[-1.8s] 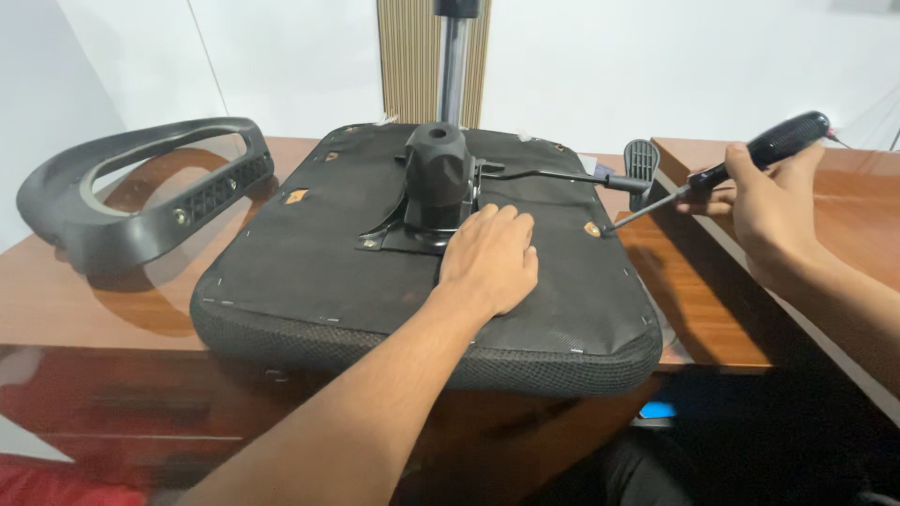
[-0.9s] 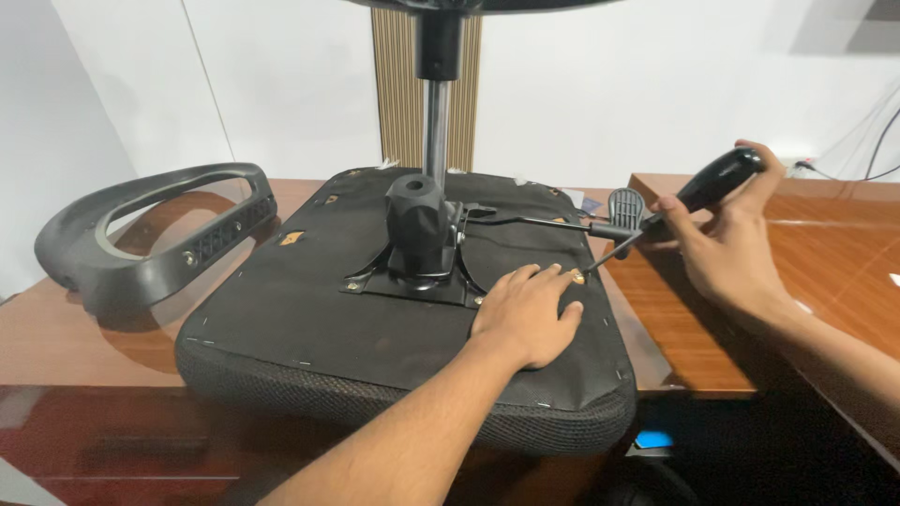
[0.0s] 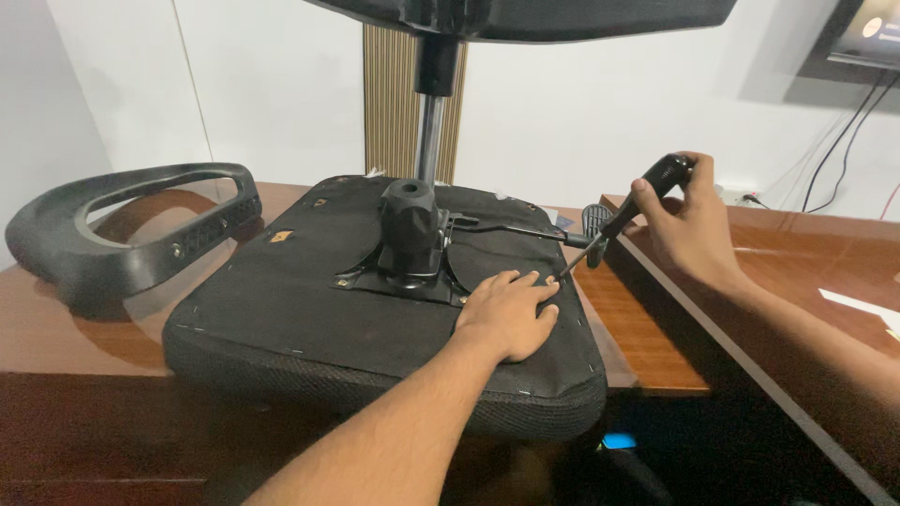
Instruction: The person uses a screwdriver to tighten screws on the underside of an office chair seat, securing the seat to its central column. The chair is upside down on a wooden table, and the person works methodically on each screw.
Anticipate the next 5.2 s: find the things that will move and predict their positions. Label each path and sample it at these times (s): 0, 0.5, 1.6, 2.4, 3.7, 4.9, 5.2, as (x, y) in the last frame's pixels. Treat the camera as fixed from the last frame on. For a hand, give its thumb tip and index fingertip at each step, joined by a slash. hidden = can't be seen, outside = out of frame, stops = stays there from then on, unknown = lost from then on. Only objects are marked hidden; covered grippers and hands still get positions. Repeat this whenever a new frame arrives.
black-handled screwdriver: (629, 209) (635, 217) (628, 213) (623, 214) (592, 197) (614, 207) (618, 206)
right hand: (640, 186)/(666, 171) (656, 190)/(676, 169) (651, 189)/(658, 165) (647, 188)/(653, 153) (599, 165)/(614, 139) (639, 174)/(641, 149) (644, 163)/(648, 153)

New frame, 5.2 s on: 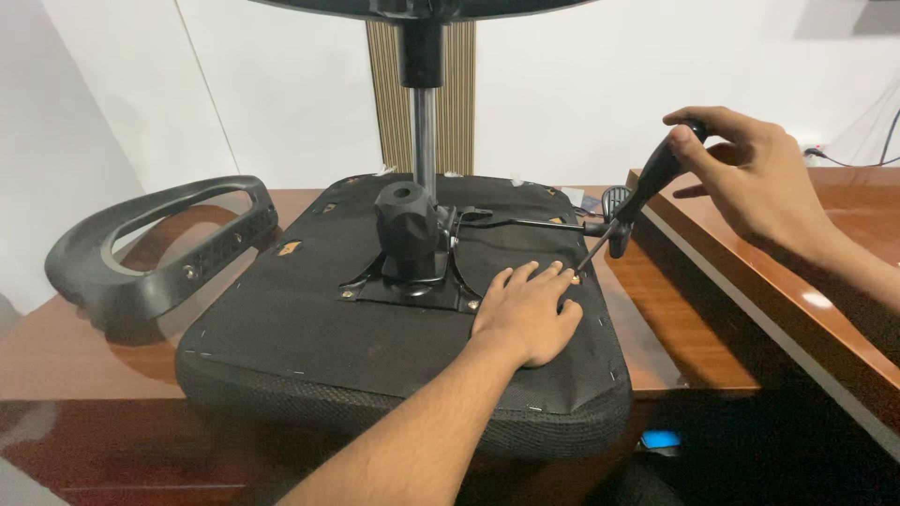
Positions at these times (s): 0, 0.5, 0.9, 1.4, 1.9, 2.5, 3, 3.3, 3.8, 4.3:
right hand: (673, 138)/(677, 125) (677, 142)/(680, 127) (679, 142)/(673, 119) (676, 140)/(678, 124) (678, 143)/(683, 100) (680, 138)/(685, 127) stops

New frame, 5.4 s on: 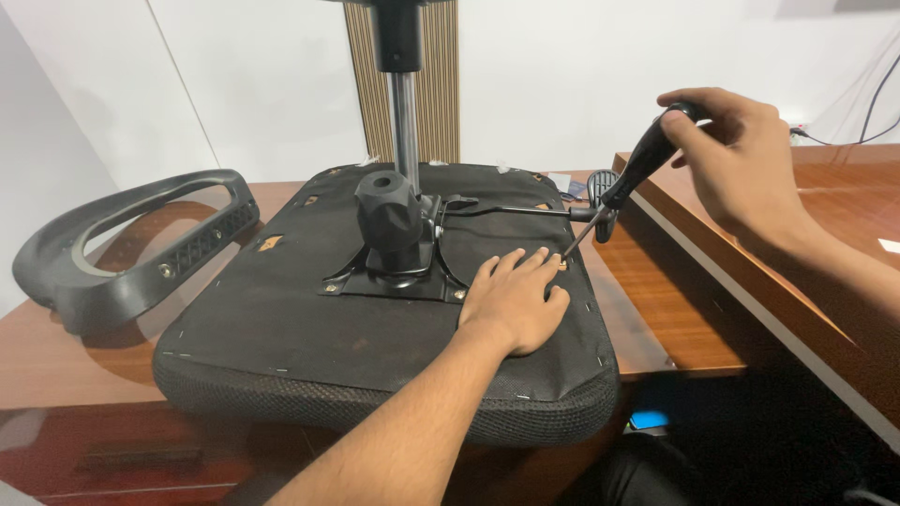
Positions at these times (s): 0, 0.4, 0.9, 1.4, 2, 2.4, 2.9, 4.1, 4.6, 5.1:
right hand: (669, 122)/(666, 106) (658, 119)/(669, 113) (667, 116)/(654, 102) (662, 124)/(671, 102) (646, 133)/(663, 110) (657, 134)/(664, 99) (649, 135)/(662, 105) (665, 136)/(671, 99) (655, 132)/(661, 100) (656, 123)/(657, 113)

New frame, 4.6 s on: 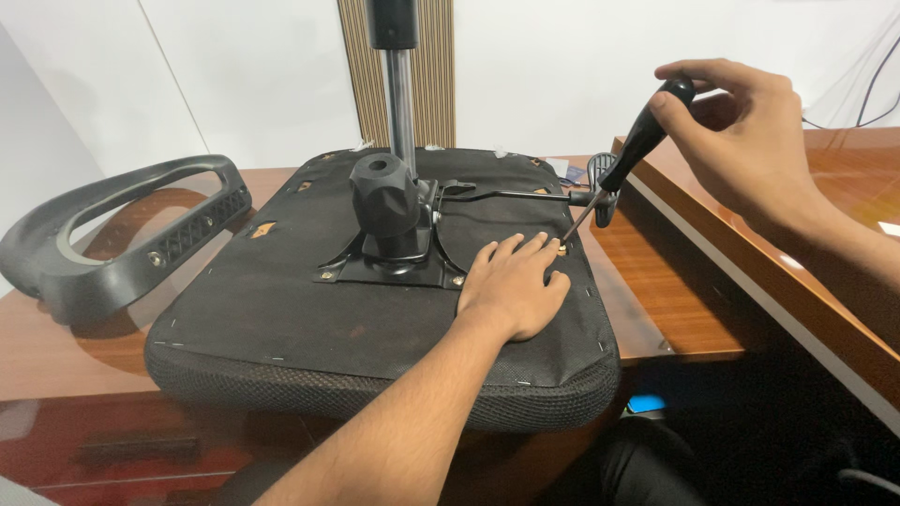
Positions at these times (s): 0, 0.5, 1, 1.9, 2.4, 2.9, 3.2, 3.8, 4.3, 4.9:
right hand: (658, 108)/(665, 74) (659, 98)/(660, 88) (661, 103)/(682, 64) (663, 105)/(675, 71) (656, 102)/(667, 79) (671, 96)/(671, 99) (668, 98)/(678, 106) (673, 107)/(696, 110) (669, 102)/(702, 90) (669, 102)/(671, 86)

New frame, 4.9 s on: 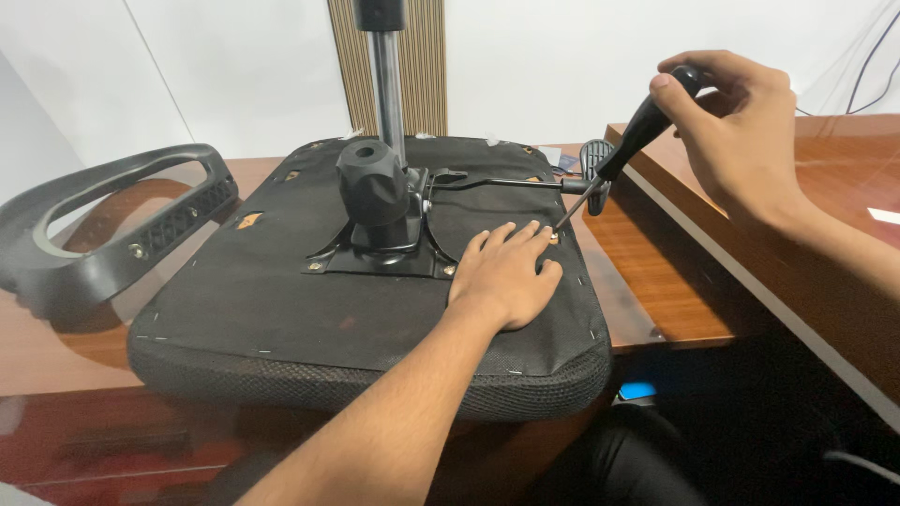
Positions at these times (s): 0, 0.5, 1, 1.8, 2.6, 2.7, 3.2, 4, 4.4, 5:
right hand: (662, 88)/(664, 72) (651, 94)/(680, 51) (646, 90)/(665, 64) (652, 89)/(661, 58) (646, 89)/(656, 63) (650, 84)/(655, 64) (656, 86)/(662, 65) (648, 89)/(657, 51) (656, 80)/(662, 65) (655, 94)/(671, 55)

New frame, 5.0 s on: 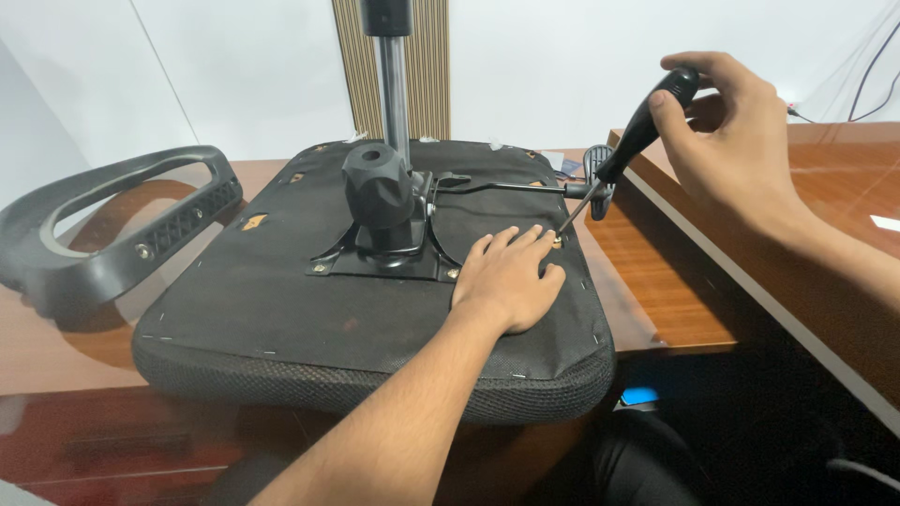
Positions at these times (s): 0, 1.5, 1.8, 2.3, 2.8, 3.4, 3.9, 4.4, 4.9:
right hand: (659, 102)/(674, 63) (663, 107)/(674, 86) (665, 112)/(686, 81) (661, 110)/(679, 90) (657, 127)/(665, 78) (667, 111)/(674, 77) (665, 109)/(668, 82) (666, 109)/(668, 81) (659, 114)/(679, 71)

